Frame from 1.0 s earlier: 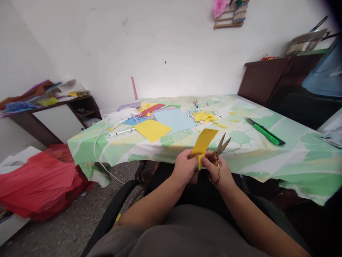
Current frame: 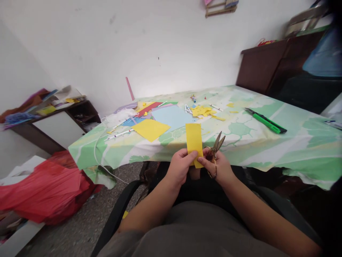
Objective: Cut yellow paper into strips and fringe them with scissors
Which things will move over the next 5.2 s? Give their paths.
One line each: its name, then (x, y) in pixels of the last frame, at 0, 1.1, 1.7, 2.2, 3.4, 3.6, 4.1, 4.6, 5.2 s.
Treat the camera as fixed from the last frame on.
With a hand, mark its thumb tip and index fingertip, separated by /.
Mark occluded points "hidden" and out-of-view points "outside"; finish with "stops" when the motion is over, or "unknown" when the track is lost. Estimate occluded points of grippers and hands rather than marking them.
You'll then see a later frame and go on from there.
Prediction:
gold-handled scissors: (214, 153) (208, 155) (210, 154) (207, 156) (220, 151) (222, 151) (222, 151) (222, 149) (225, 147)
yellow paper strip: (194, 145) (193, 164) (200, 166) (193, 166) (195, 160) (196, 160) (199, 164) (201, 164) (193, 158)
left hand: (199, 151)/(201, 152) (194, 152)/(196, 148) (201, 159)/(194, 163) (194, 158)/(190, 163) (195, 155)/(194, 158) (196, 156)/(194, 160) (198, 157)/(196, 161) (198, 157)/(197, 164) (195, 149)/(195, 155)
right hand: (197, 159)/(201, 157) (196, 157)/(197, 155) (199, 160)/(199, 155) (196, 164)/(197, 158) (202, 158)/(203, 152) (203, 158)/(204, 153) (205, 155)/(207, 157) (206, 155)/(210, 158) (213, 153)/(222, 155)

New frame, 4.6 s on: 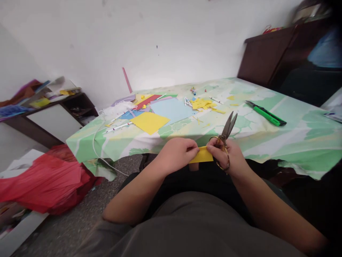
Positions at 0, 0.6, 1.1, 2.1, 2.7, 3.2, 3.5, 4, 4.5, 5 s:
gold-handled scissors: (222, 141) (225, 139) (247, 132) (252, 135) (253, 136) (248, 139) (234, 144) (223, 147) (223, 143) (235, 145)
yellow paper strip: (201, 156) (193, 150) (197, 153) (192, 148) (200, 152) (208, 157) (205, 160) (196, 157) (196, 144) (200, 152)
left hand: (198, 149)/(197, 156) (196, 141)/(195, 147) (199, 139)/(201, 141) (196, 134)/(197, 139) (210, 140)/(209, 146) (223, 147)/(219, 150) (218, 149)/(213, 152) (211, 150)/(207, 150) (213, 135)/(203, 140) (211, 148)/(206, 149)
right hand: (207, 147)/(210, 150) (213, 145)/(222, 147) (238, 141)/(257, 134) (242, 147)/(255, 133) (247, 143)/(257, 131) (250, 145)/(256, 137) (240, 147)/(243, 142) (225, 151)/(231, 146) (221, 147)/(227, 147) (231, 150)/(238, 148)

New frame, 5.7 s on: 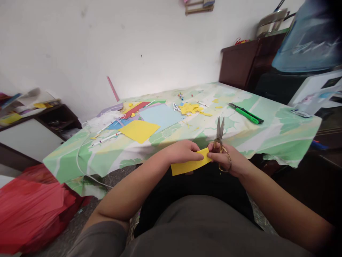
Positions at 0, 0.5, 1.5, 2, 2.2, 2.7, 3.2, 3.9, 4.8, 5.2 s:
gold-handled scissors: (220, 144) (228, 137) (210, 147) (211, 146) (207, 145) (201, 144) (199, 144) stops
yellow paper strip: (191, 163) (195, 143) (176, 134) (180, 138) (183, 142) (174, 145) (173, 150) stops
left hand: (204, 156)/(199, 160) (203, 156)/(204, 156) (190, 136)/(189, 138) (193, 142)/(191, 141) (196, 146)/(194, 146) (184, 145)/(186, 143) stops
right hand: (208, 154)/(209, 150) (211, 140)/(214, 138) (206, 151)/(214, 145) (206, 152)/(213, 147) (204, 150)/(211, 145) (199, 149)/(205, 145) (197, 148)/(203, 142) (199, 149)/(203, 151) (200, 146)/(206, 147) (198, 148)/(206, 147)

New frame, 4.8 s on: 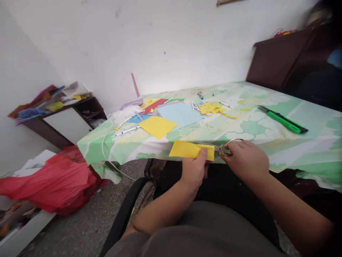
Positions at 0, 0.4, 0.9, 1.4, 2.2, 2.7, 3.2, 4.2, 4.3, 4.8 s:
gold-handled scissors: (220, 150) (219, 149) (219, 150) (220, 152) (221, 154) (240, 151) (248, 177) (233, 163) (233, 162) (231, 160)
yellow paper strip: (191, 150) (192, 150) (193, 149) (193, 150) (195, 150) (190, 152) (183, 157) (189, 149) stops
left hand: (207, 147)/(204, 144) (208, 147)/(205, 145) (208, 148)/(206, 147) (209, 148)/(208, 149) (212, 150)/(210, 151) (202, 147)/(197, 145) (199, 151)/(196, 151) (198, 150)/(203, 151) stops
right hand: (223, 150)/(229, 152) (219, 152)/(228, 152) (219, 153)/(228, 152) (223, 154)/(228, 153) (216, 162)/(223, 155) (227, 157)/(233, 153) (250, 189)/(241, 191) (225, 171)/(241, 170) (225, 170)/(240, 169) (225, 168)/(240, 164)

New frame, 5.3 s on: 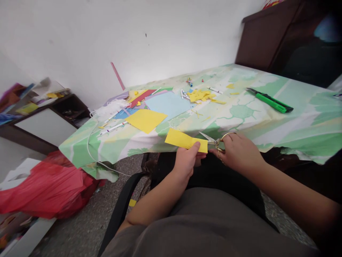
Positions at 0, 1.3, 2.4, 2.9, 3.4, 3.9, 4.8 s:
gold-handled scissors: (216, 143) (210, 137) (210, 140) (211, 142) (227, 131) (235, 121) (218, 136)
yellow paper strip: (185, 141) (182, 141) (184, 145) (183, 144) (181, 146) (179, 143) (197, 150)
small yellow paper piece: hidden hidden hidden hidden (203, 142) (209, 129) (221, 110)
left hand: (201, 142)/(201, 144) (198, 137)/(200, 143) (199, 141)/(201, 149) (197, 142)/(199, 148) (202, 143)/(200, 148) (197, 142)/(195, 154) (201, 168)/(208, 159)
right hand: (212, 150)/(222, 144) (207, 144)/(212, 139) (209, 145)/(212, 142) (212, 142)/(219, 146) (213, 135)/(213, 140) (215, 127)/(218, 125) (203, 144)/(204, 146)

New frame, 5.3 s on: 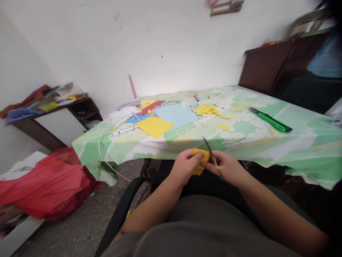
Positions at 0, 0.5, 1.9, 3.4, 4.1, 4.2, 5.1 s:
gold-handled scissors: (213, 158) (218, 144) (197, 115) stops
yellow paper strip: (200, 161) (198, 161) (183, 120) stops
left hand: (203, 153)/(205, 156) (205, 142)/(203, 143) (189, 111)/(188, 112) (188, 112)/(190, 114) stops
right hand: (202, 165)/(207, 165) (209, 147)/(222, 151) (193, 119)/(201, 119) stops

